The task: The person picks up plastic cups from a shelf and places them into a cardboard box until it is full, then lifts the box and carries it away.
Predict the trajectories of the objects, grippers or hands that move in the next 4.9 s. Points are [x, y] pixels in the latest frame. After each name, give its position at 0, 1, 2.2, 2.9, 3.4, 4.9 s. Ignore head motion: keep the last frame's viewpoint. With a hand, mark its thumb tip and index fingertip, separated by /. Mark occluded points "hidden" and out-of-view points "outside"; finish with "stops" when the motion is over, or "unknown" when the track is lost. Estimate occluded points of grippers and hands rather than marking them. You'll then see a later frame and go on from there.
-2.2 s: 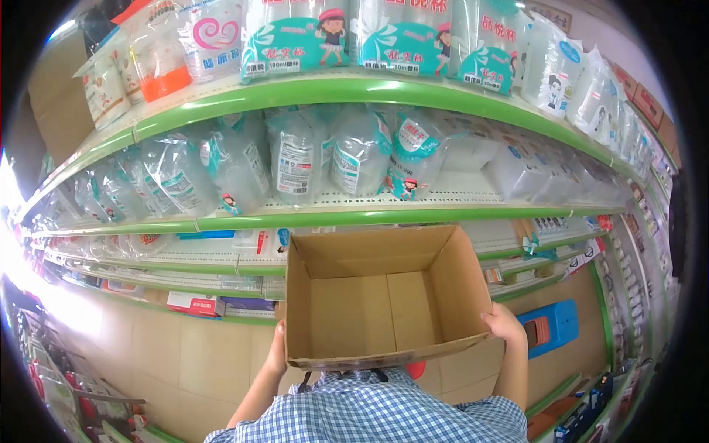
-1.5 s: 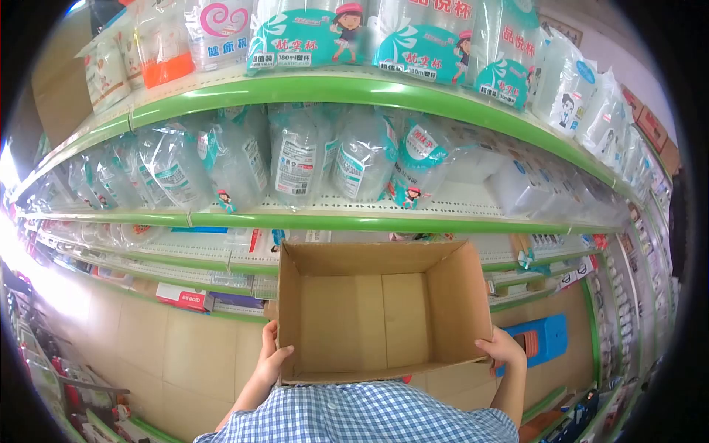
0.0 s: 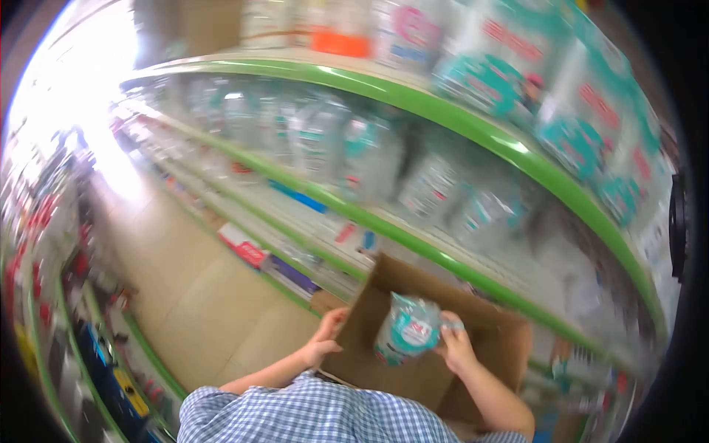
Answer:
open cardboard box: [427, 349] [393, 334] [425, 343] [432, 344] [434, 346] [428, 349]
clear and teal pack of plastic cups: [408, 329] [391, 311] stops
clear and teal pack of plastic cups: [487, 213] [487, 213] [497, 220] [417, 366] [403, 380] [359, 363]
right hand: [442, 327]/[441, 316] [408, 324]/[418, 306] [529, 235]/[535, 227] [440, 389]/[434, 381] [417, 375]/[428, 364] [527, 214]/[537, 209]

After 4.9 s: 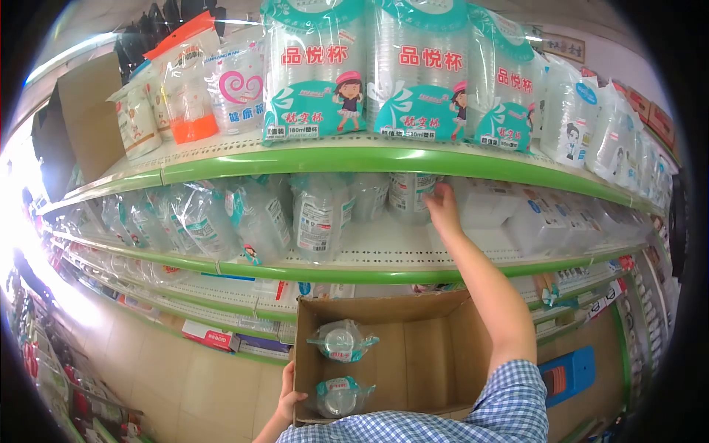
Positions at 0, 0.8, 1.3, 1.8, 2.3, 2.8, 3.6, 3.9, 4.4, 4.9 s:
clear and teal pack of plastic cups: [411, 196] [410, 197] [416, 199] [436, 348] [390, 341] stops
clear and teal pack of plastic cups: hidden hidden hidden [424, 184] [424, 184] [424, 184] [424, 189] [423, 191] [445, 215] [468, 351]
right hand: [424, 196]/[434, 185] [432, 175]/[438, 169] [445, 185]/[446, 180] [472, 326]/[459, 322] [405, 353]/[408, 344] [405, 345]/[414, 344] [435, 147]/[442, 139] [434, 148]/[441, 146] [474, 196]/[472, 191] [488, 320]/[478, 294]

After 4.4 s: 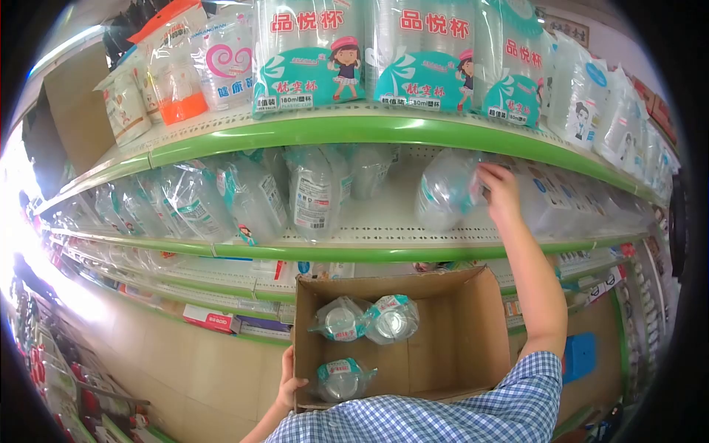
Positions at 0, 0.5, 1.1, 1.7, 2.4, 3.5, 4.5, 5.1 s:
clear and teal pack of plastic cups: [449, 190] [477, 336] [399, 369] stops
clear and teal pack of plastic cups: [318, 193] [318, 193] [318, 193] [318, 193] [315, 190] [332, 195] [443, 317] [437, 316]
right hand: [479, 171]/[477, 166] [496, 304]/[486, 276] [405, 368]/[409, 344] [359, 216]/[365, 200] [340, 182]/[343, 182] [368, 164]/[366, 188] [466, 306]/[467, 280] [430, 233]/[431, 223]

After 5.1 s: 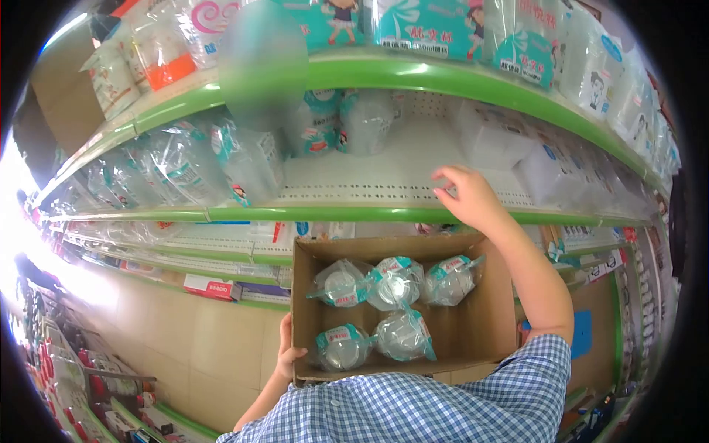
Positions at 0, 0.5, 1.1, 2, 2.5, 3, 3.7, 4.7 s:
open cardboard box: [401, 308] [390, 309] [399, 311] [397, 308] [393, 309] [384, 307] [380, 309] [371, 311]
clear and teal pack of plastic cups: [366, 123] [365, 128] [492, 290] [441, 334] stops
clear and teal pack of plastic cups: [315, 124] [315, 124] [315, 124] [315, 124] [304, 125] [353, 146] [338, 311] [333, 310]
right hand: [437, 191]/[437, 180] [382, 101]/[380, 99] [551, 270]/[536, 271] [446, 304]/[445, 294] [293, 110]/[304, 88] [415, 104]/[415, 101] [371, 316]/[378, 264] [279, 192]/[267, 164]

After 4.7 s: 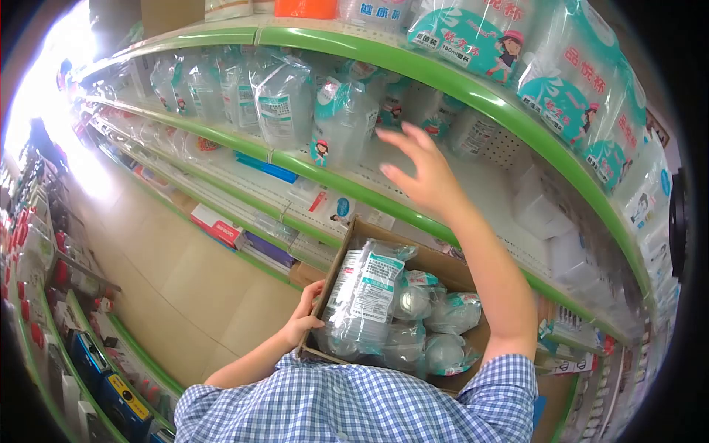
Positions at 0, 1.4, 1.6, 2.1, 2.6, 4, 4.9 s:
open cardboard box: [401, 310] [413, 312] [414, 313] [411, 312] [405, 307] [421, 323] [397, 306]
clear and teal pack of plastic cups: [342, 124] [427, 312] [418, 311] [416, 316] [424, 313] stops
clear and teal pack of plastic cups: hidden [356, 100] [356, 100] [356, 100] [356, 100] [479, 337] [466, 331]
right hand: [388, 168]/[386, 139] [435, 345]/[445, 289] [425, 342]/[425, 287] [429, 339]/[428, 289] [415, 136]/[425, 108] [496, 309]/[502, 302] unknown

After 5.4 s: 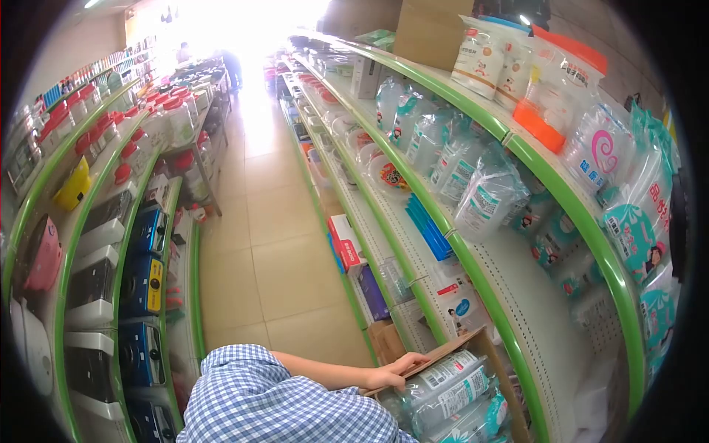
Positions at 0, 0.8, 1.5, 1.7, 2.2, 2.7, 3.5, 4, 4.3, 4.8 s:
open cardboard box: [452, 399] [452, 399] [459, 407] [461, 421] [467, 428] [469, 428] [462, 432] [464, 428] [464, 423] [465, 431]
clear and teal pack of plastic cups: outside outside outside outside outside [570, 438] [604, 382] [597, 359] [597, 348] [606, 349]

